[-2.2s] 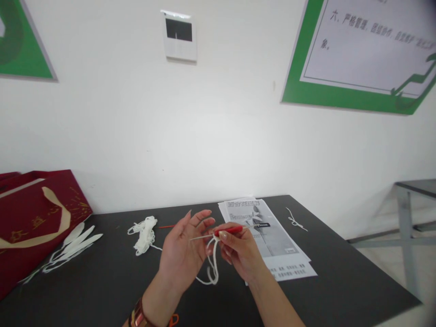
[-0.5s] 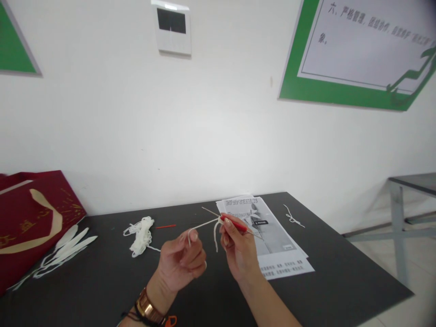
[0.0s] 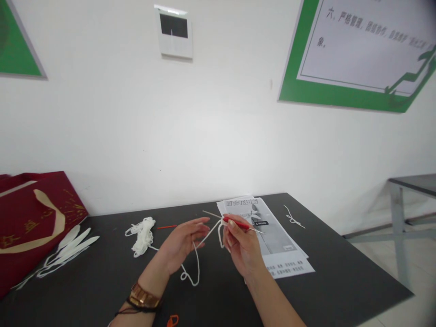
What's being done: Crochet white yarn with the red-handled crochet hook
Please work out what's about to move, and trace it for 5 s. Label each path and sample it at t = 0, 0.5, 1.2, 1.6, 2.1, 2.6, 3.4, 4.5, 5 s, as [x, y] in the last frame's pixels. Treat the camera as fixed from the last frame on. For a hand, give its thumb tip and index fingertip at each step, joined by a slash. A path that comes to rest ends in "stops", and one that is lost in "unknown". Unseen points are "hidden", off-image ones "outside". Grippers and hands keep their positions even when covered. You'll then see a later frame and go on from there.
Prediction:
red-handled crochet hook: [236, 223] [232, 227] [236, 223] [240, 221] [229, 227] [225, 238] [223, 234] [222, 226] [221, 226]
white yarn crochet piece: [221, 227] [216, 233] [222, 227] [226, 226] [213, 230] [208, 233] [204, 234] stops
left hand: [200, 225]/[206, 220] [202, 217]/[211, 214] [195, 212]/[208, 208] [193, 225]/[203, 210] [214, 228]/[205, 203] [209, 223]/[200, 200] [206, 227]/[198, 200] [202, 230]/[195, 197] [201, 230]/[190, 196]
right hand: [228, 221]/[225, 216] [224, 227]/[221, 223] [231, 223]/[227, 218] [235, 221]/[230, 216] [219, 227]/[217, 221] [213, 234]/[210, 226] [212, 232]/[209, 228] [225, 220]/[217, 221] [223, 223]/[218, 222]

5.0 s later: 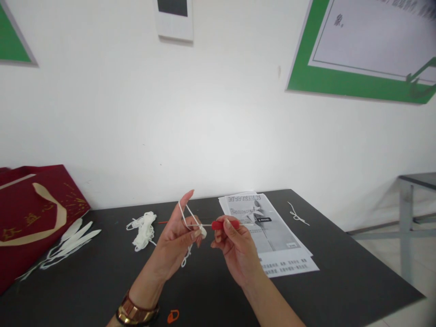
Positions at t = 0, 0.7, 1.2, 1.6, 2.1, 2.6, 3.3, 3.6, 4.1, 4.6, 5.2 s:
red-handled crochet hook: [223, 224] [225, 233] [222, 237] [216, 226] [218, 226] [222, 229] [217, 231] [219, 231] [230, 231] stops
white yarn crochet piece: [202, 232] [207, 233] [206, 236] [201, 231] [198, 231] [201, 231] [195, 234] [193, 243] [190, 250] stops
left hand: [202, 228]/[190, 192] [206, 230]/[198, 196] [204, 230]/[198, 197] [200, 229]/[192, 194] [197, 229]/[197, 197] [199, 233]/[189, 194] [191, 238]/[193, 196] [188, 245]/[194, 196] [186, 245]/[195, 195] stops
right hand: [225, 221]/[219, 219] [212, 233]/[213, 226] [208, 234]/[207, 228] [214, 226]/[214, 224] [216, 224]/[216, 224] [220, 228]/[217, 225] [217, 234]/[212, 229] [224, 226]/[216, 227] [235, 223]/[229, 231] [239, 227]/[232, 234] [238, 225]/[232, 234]

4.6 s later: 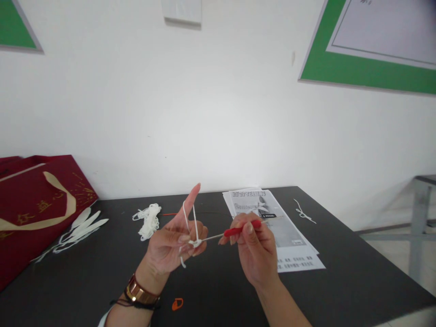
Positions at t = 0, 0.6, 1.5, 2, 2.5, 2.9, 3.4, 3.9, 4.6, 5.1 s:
red-handled crochet hook: [240, 229] [240, 227] [244, 239] [243, 256] [216, 271] [239, 256] [234, 264] [212, 255] [219, 251] [249, 240]
white yarn crochet piece: [196, 243] [195, 242] [195, 241] [195, 235] [194, 230] [195, 231] [194, 231] [199, 232] [203, 225] [204, 226]
left hand: [190, 240]/[199, 187] [190, 238]/[199, 187] [189, 237]/[198, 188] [190, 233]/[197, 187] [190, 229]/[195, 186] [191, 232]/[197, 187] [191, 230]/[200, 189] [195, 233]/[192, 184] [201, 220]/[181, 178] [201, 223]/[190, 181]
right hand: [247, 222]/[239, 228] [246, 220]/[239, 229] [249, 235]/[238, 238] [238, 257]/[231, 249] [211, 294]/[203, 287] [234, 252]/[228, 247] [226, 260]/[221, 251] [215, 269]/[207, 261] [222, 262]/[212, 251] [242, 238]/[237, 235]

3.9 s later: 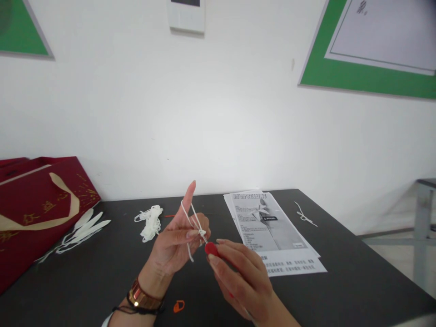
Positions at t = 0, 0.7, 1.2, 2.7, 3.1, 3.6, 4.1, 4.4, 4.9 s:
red-handled crochet hook: [215, 255] [222, 252] [251, 241] [239, 223] [234, 223] [235, 222] [235, 222] [245, 221] [248, 222]
white yarn crochet piece: [202, 233] [206, 226] [207, 227] [207, 233] [206, 229] [207, 224] [208, 224] [209, 225] [210, 229]
left hand: [198, 233]/[194, 186] [204, 221]/[184, 180] [204, 224]/[193, 183] [204, 229]/[200, 186] [202, 225]/[200, 186] [208, 225]/[201, 189] stops
right hand: [218, 269]/[210, 261] [224, 263]/[216, 252] [244, 239]/[240, 237] [241, 215]/[235, 219] [235, 216]/[231, 221] [235, 215]/[233, 220] [236, 214]/[233, 219] [245, 214]/[242, 218] [248, 215]/[244, 219]

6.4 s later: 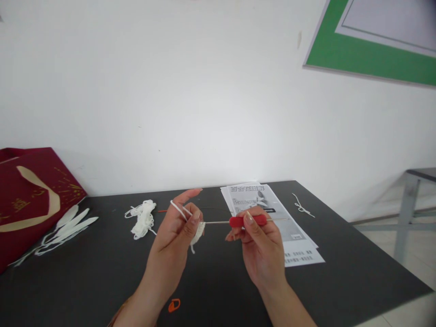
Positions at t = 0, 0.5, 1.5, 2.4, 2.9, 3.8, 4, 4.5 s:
red-handled crochet hook: [247, 221] [246, 222] [254, 221] [250, 237] [237, 231] [255, 205] [245, 195] [256, 205]
white yarn crochet piece: [198, 233] [198, 236] [207, 224] [203, 211] [214, 219] [230, 205] [222, 197] [231, 207]
left hand: [201, 209]/[198, 192] [202, 211]/[201, 192] [212, 222]/[200, 190] [207, 213]/[195, 186] [218, 225]/[220, 209] [184, 198]/[185, 205] [168, 199]/[173, 196] [200, 183]/[211, 184]
right hand: [246, 213]/[242, 219] [245, 213]/[242, 221] [254, 213]/[250, 218] [240, 234]/[235, 227] [222, 226]/[220, 218] [236, 203]/[242, 199] [228, 198]/[232, 193] [236, 208]/[243, 204]

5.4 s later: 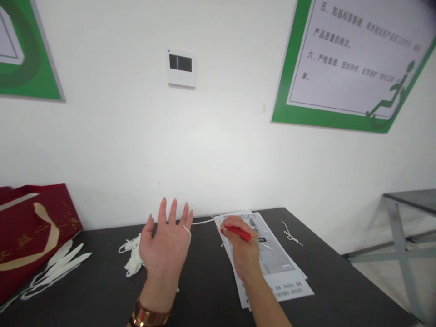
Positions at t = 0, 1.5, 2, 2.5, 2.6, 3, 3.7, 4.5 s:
red-handled crochet hook: [238, 233] [236, 233] [237, 231] [227, 242] [225, 245] [223, 245] [223, 236] [218, 233]
white yarn crochet piece: [221, 227] [219, 229] [222, 229] [213, 228] [211, 229] [209, 232] [205, 237] [197, 235]
left hand: [159, 213]/[167, 197] [169, 210]/[175, 198] [208, 235]/[215, 235] [212, 227]/[209, 213] [211, 227]/[208, 212] [210, 228]/[206, 209] [203, 235]/[201, 214] [197, 233]/[193, 213]
right hand: [224, 228]/[226, 227] [222, 228]/[225, 227] [225, 226]/[227, 224] [218, 233]/[216, 231] [215, 236]/[213, 232] [212, 237]/[209, 234] [211, 231]/[210, 229] [215, 225]/[210, 229]

